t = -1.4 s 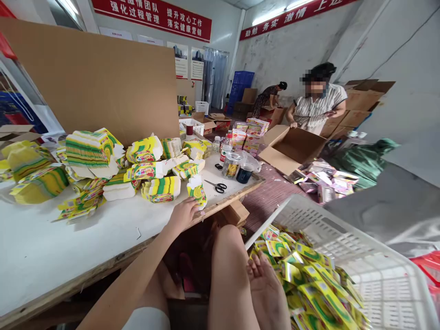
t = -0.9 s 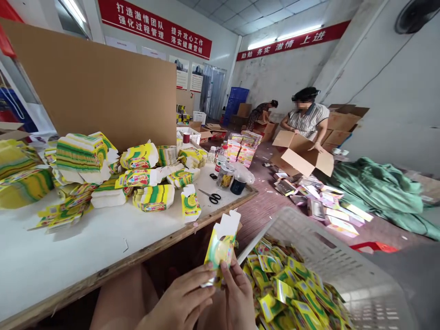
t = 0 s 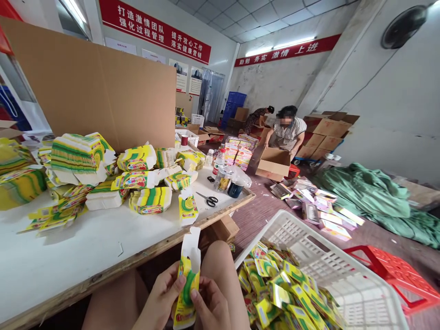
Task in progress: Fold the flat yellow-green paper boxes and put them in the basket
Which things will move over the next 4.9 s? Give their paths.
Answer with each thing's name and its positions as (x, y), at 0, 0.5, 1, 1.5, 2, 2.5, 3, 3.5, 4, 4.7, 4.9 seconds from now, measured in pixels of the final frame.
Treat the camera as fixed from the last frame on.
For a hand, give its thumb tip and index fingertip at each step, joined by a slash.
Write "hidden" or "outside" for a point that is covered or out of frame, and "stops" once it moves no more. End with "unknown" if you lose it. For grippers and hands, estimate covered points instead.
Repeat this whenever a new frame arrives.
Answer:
yellow-green paper box: (188, 282) (194, 283) (194, 281) (196, 303) (196, 305) (198, 302) (196, 303) (192, 305) (188, 307) (198, 308) (197, 313)
left hand: (186, 273)/(195, 267) (189, 275)/(184, 256) (191, 286)/(187, 254) (193, 312)/(197, 273) (192, 305)/(194, 280) (194, 303)/(194, 269) (195, 291)/(201, 270) (190, 300)/(196, 271) (192, 297)/(197, 270) (203, 290)/(204, 265) (203, 283)/(205, 273)
right hand: (193, 290)/(192, 282) (199, 284)/(200, 286) (200, 286)/(200, 271) (210, 284)/(200, 279) (208, 282)/(197, 284) (212, 277)/(211, 267) (214, 283)/(205, 272) (196, 298)/(197, 274) (198, 288)/(199, 273) (211, 280)/(208, 271) (210, 281)/(207, 276)

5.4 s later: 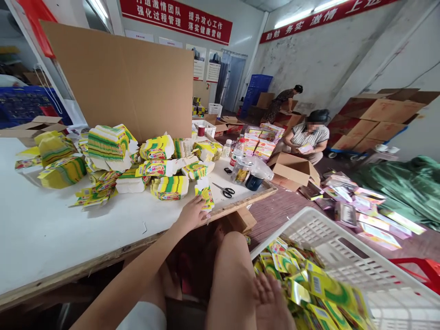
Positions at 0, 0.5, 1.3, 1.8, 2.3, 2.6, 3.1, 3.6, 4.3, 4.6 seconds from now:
yellow-green paper box: (204, 194) (232, 243) (202, 267) (206, 271) (208, 292) (202, 292) (203, 292) (203, 289) (341, 315) hidden
left hand: (207, 210)/(211, 201) (210, 273)/(223, 262) (202, 250)/(208, 256) (205, 267)/(199, 240) (206, 287)/(207, 249) (204, 280)/(209, 258) (207, 281)/(208, 256) (206, 279)/(208, 255) (203, 207)/(210, 202) (196, 221)/(206, 211)

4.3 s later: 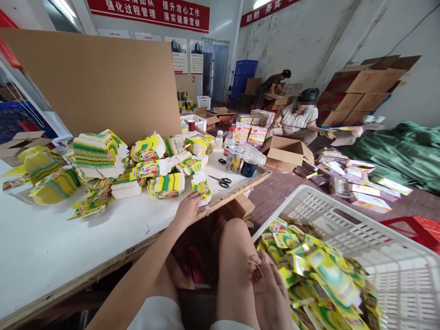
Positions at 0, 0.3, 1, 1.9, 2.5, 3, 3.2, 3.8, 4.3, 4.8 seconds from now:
yellow-green paper box: (201, 188) (203, 194) (207, 263) (207, 248) (211, 251) (207, 261) (206, 261) (206, 259) stops
left hand: (201, 200)/(207, 194) (194, 214)/(203, 203) (203, 258)/(216, 246) (212, 251)/(213, 236) (216, 267)/(221, 237) (213, 261)/(219, 242) (212, 262)/(218, 245) (209, 252)/(216, 242) (208, 247)/(210, 241) (203, 258)/(201, 232)
right hand: (266, 257)/(263, 250) (237, 246)/(227, 244) (212, 260)/(204, 258) (214, 261)/(213, 245) (214, 257)/(204, 253) (213, 257)/(205, 250) (214, 257)/(206, 254) (213, 254)/(220, 233) (209, 254)/(207, 249) (215, 258)/(214, 236)

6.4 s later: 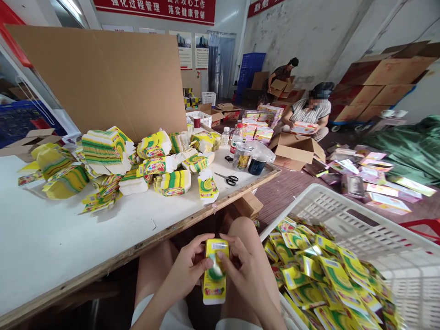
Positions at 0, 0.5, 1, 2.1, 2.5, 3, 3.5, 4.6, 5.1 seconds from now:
yellow-green paper box: (216, 270) (246, 246) (307, 289) stops
yellow-green paper box: (208, 186) (208, 186) (210, 189) (216, 252) (222, 259) (223, 283) (219, 271) (327, 273) hidden
yellow-green paper box: hidden hidden hidden (208, 185) (208, 185) (208, 185) (208, 185) (208, 184) (236, 228)
left hand: (215, 259)/(215, 237) (229, 236)/(226, 213) (202, 208)/(209, 203) (217, 243)/(223, 247) (218, 255)/(213, 231) (224, 270)/(225, 246) (219, 263)/(222, 239) (210, 198)/(213, 192) (218, 273)/(224, 254)
right hand: (221, 250)/(219, 237) (265, 245)/(268, 241) (247, 254)/(238, 250) (223, 257)/(221, 260) (229, 258)/(230, 236) (239, 253)/(232, 243) (224, 256)/(226, 241) (262, 257)/(260, 251) (236, 244)/(235, 239)

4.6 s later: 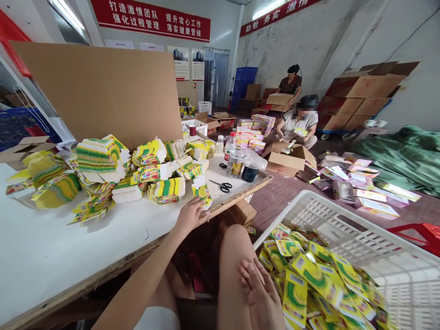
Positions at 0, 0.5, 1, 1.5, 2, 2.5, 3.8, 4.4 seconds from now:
yellow-green paper box: (201, 192) (226, 235) (205, 263) (209, 259) (209, 285) (210, 277) (308, 277) hidden
yellow-green paper box: hidden (202, 194) (202, 194) (202, 194) (202, 194) (202, 194) (201, 194) (221, 245)
left hand: (204, 205)/(207, 199) (209, 283)/(215, 262) (199, 253)/(214, 246) (206, 250)/(210, 245) (209, 276)/(208, 254) (210, 271)/(213, 250) (206, 207)/(209, 199) (209, 276)/(211, 247)
right hand: (254, 265)/(253, 258) (227, 251)/(227, 246) (214, 267)/(214, 258) (214, 266)/(213, 269) (221, 262)/(218, 261) (218, 263)/(214, 249) (248, 263)/(246, 257) (226, 253)/(226, 249)

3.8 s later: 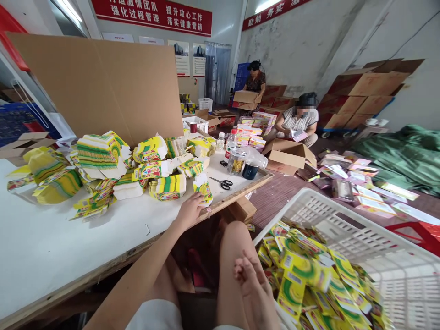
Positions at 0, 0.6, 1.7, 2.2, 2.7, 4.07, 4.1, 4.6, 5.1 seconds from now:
yellow-green paper box: (202, 191) (222, 240) (213, 269) (213, 281) (210, 276) (212, 278) (212, 278) (296, 242) hidden
yellow-green paper box: hidden (203, 190) (203, 190) (203, 190) (203, 190) (203, 190) (203, 190) (203, 190) (226, 236)
left hand: (207, 203)/(210, 195) (210, 271)/(212, 242) (210, 261)/(208, 242) (213, 268)/(214, 247) (210, 267)/(216, 245) (213, 264)/(214, 244) (214, 264)/(215, 245) (216, 214)/(214, 195) (210, 262)/(226, 253)
right hand: (248, 258)/(247, 253) (227, 248)/(227, 244) (223, 260)/(220, 246) (229, 253)/(224, 246) (215, 260)/(218, 244) (222, 252)/(220, 247) (223, 252)/(221, 248) (275, 260)/(272, 259) (237, 245)/(231, 242)

